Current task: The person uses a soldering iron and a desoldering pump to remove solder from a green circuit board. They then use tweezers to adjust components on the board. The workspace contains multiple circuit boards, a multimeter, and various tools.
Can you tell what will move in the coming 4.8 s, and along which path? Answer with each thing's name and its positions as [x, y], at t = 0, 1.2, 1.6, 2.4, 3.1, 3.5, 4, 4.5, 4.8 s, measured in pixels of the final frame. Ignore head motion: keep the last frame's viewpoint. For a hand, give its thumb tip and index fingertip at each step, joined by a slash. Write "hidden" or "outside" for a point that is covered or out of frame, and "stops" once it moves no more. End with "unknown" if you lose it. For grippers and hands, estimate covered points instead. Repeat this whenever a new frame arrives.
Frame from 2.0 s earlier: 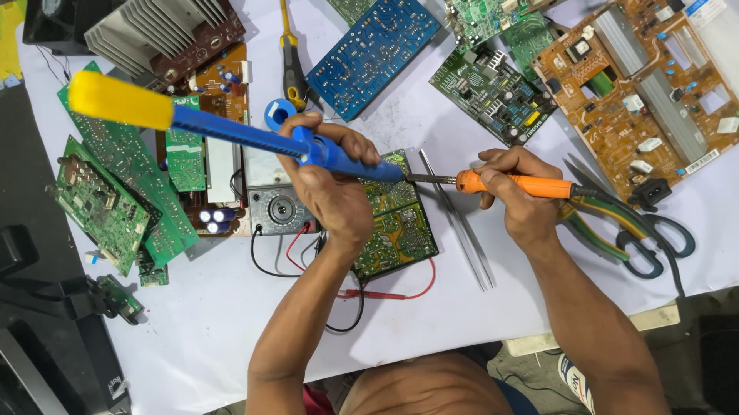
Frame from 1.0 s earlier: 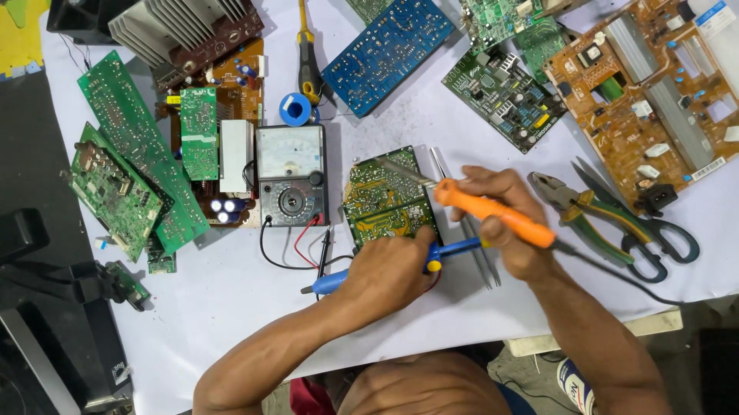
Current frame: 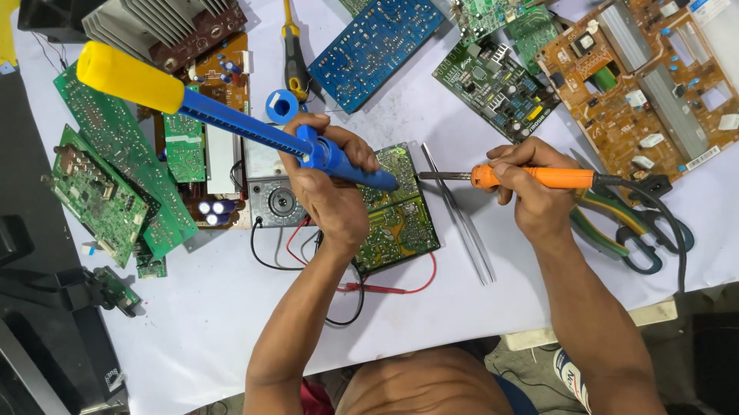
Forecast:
blue and yellow desoldering pump: [291, 145] [270, 157] [418, 259] [263, 167] [272, 163] [304, 154] [375, 194] [352, 278] [389, 213]
orange soldering iron: [514, 178] [520, 173] [513, 182] [521, 173] [508, 173] [508, 173] [625, 143] [458, 223] [554, 159]
left hand: [295, 179]/[320, 123] [285, 186]/[302, 129] [406, 275]/[406, 254] [301, 187]/[310, 155] [277, 201]/[307, 135] [330, 193]/[338, 133] [388, 226]/[367, 202] [435, 262]/[432, 260] [388, 237]/[383, 213]
right hand: [499, 164]/[500, 170] [507, 163]/[506, 164] [545, 203]/[518, 160] [518, 159]/[523, 169] [497, 160]/[499, 169] [495, 160]/[499, 172] [653, 154]/[637, 125] [455, 236]/[442, 211] [555, 149]/[550, 146]

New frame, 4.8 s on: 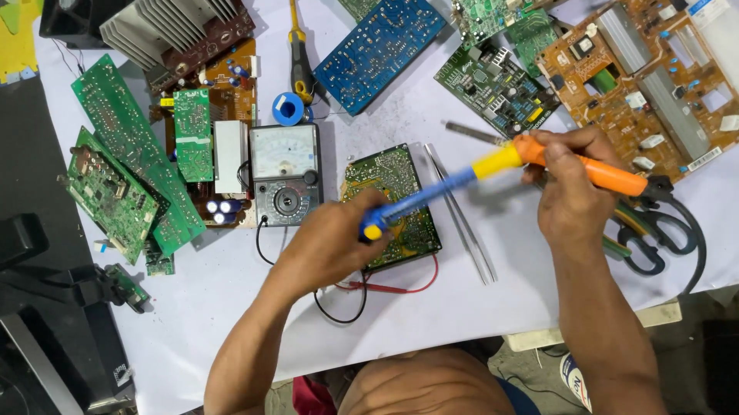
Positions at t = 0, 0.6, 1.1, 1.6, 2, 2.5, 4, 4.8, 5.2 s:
blue and yellow desoldering pump: [393, 212] [294, 163] [302, 145] [285, 156] [407, 262] [417, 262] [318, 165] [238, 221] [197, 242]
orange soldering iron: [554, 159] [508, 172] [508, 171] [507, 173] [533, 183] [465, 207] [507, 178] outside outside
left hand: [391, 235]/[386, 212] [305, 192]/[325, 139] [319, 177]/[335, 120] [308, 189]/[320, 135] [403, 288]/[391, 255] [425, 274]/[411, 255] [340, 196]/[350, 139] [266, 238]/[238, 218] [221, 257]/[181, 237]
right hand: [555, 149]/[550, 147] [498, 163]/[499, 168] [497, 163]/[498, 170] [496, 160]/[499, 167] [582, 196]/[555, 156] [481, 219]/[467, 193] [490, 171]/[491, 175] outside outside/[733, 4]

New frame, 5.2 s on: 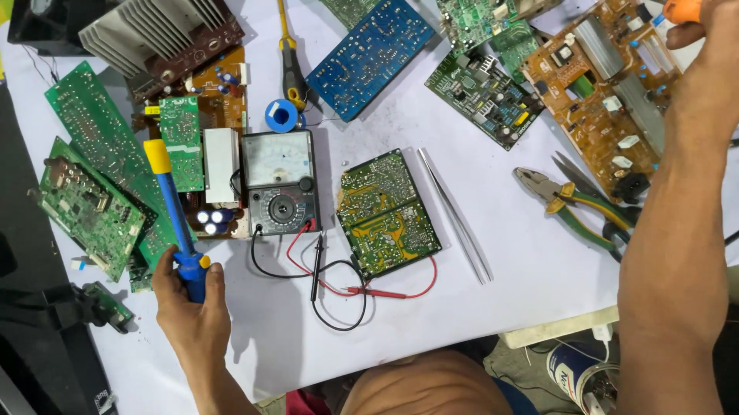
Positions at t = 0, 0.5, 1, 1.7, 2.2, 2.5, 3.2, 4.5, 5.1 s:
blue and yellow desoldering pump: [187, 254] [198, 248] [225, 243] [223, 252] stops
orange soldering iron: [684, 10] [690, 9] [669, 33] [619, 7] stops
long metal tweezers: [456, 216] [456, 216] [456, 216] [465, 198] [505, 96] [510, 138] [488, 178] [507, 174] [514, 167]
left hand: [213, 268]/[170, 249] [218, 255]/[181, 233] [246, 256]/[194, 228] [366, 234]/[355, 210] [397, 210]/[361, 159] [396, 209]/[362, 157] stops
right hand: [717, 1]/[689, 19] outside [619, 11]/outside [491, 216]/[497, 206] [442, 153]/[433, 141] [435, 156]/[434, 149] [421, 176]/[419, 167] [425, 180]/[422, 176] [429, 175]/[427, 173]

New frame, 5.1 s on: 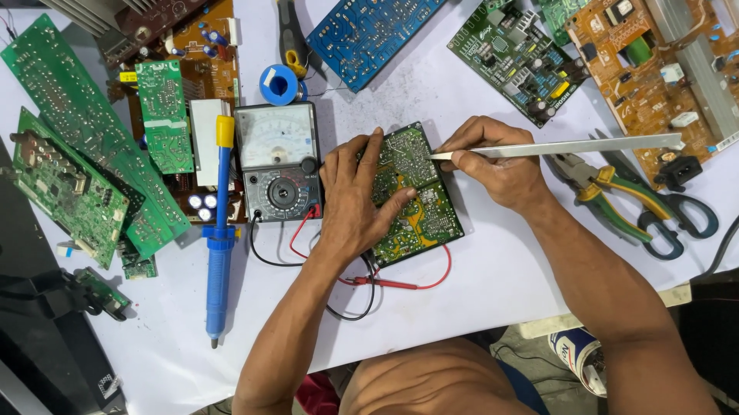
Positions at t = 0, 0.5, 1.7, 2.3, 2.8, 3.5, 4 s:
long metal tweezers: [557, 148] [553, 150] [542, 168] [539, 163] [543, 181] [552, 157] [540, 168]
green circuit board with yellow traces: [410, 194] [409, 194] [406, 195] [404, 196] [403, 185] [405, 183] [407, 177]
left hand: [415, 191]/[379, 130] [413, 191]/[378, 132] [414, 190]/[380, 132] [412, 188]/[379, 134] [409, 170]/[383, 125] [376, 152]/[385, 124] [369, 147]/[372, 116]
right hand: [451, 153]/[449, 151] [448, 159]/[446, 150] [444, 163]/[442, 154] [443, 170]/[440, 160] [438, 162]/[440, 153] [445, 164]/[447, 161] [442, 158]/[441, 152]

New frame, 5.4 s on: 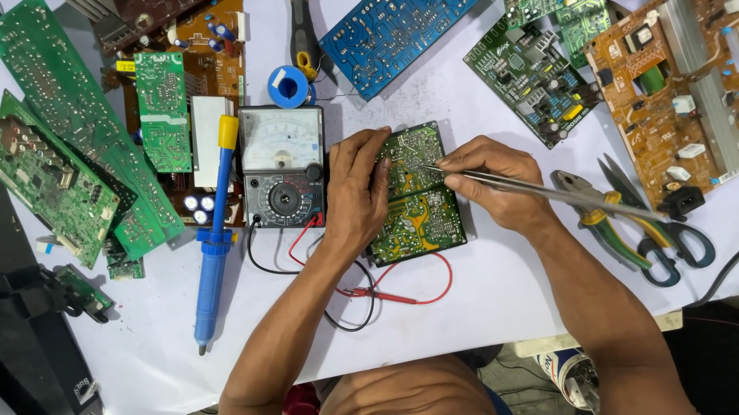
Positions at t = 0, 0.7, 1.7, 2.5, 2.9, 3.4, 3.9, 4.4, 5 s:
long metal tweezers: [545, 193] [479, 190] [523, 199] [534, 195] [532, 198] [532, 205] [530, 206] [533, 203] [526, 208]
right hand: [446, 178]/[443, 167] [433, 189]/[430, 173] [434, 186]/[428, 172] [440, 184]/[436, 173] [442, 179]/[438, 165] [437, 189]/[433, 178] [443, 178]/[441, 166] stops

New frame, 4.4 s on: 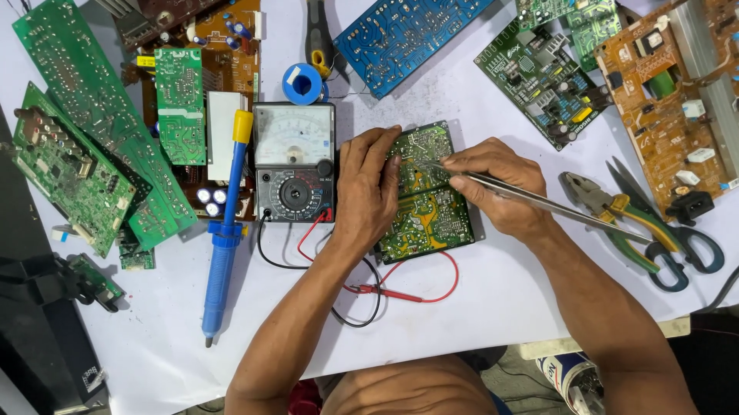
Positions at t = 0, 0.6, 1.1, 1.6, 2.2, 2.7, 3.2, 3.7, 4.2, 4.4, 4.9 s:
long metal tweezers: [540, 202] [534, 207] [534, 205] [536, 199] [559, 194] [545, 198] [559, 187] [557, 179] [559, 182] [565, 177] [566, 170]
left hand: [394, 155]/[399, 127] [394, 155]/[399, 127] [394, 155]/[399, 127] [393, 155]/[398, 128] [391, 155]/[396, 127] [459, 227]/[393, 138] [445, 246]/[402, 145] [443, 245]/[401, 144] [431, 210]/[376, 125] stops
right hand: [451, 178]/[447, 167] [450, 181]/[447, 168] [453, 177]/[450, 164] [454, 172]/[450, 160] [465, 174]/[462, 169] [457, 170]/[459, 163] [464, 167]/[464, 160] [456, 181]/[457, 176] [464, 165]/[463, 162] stops

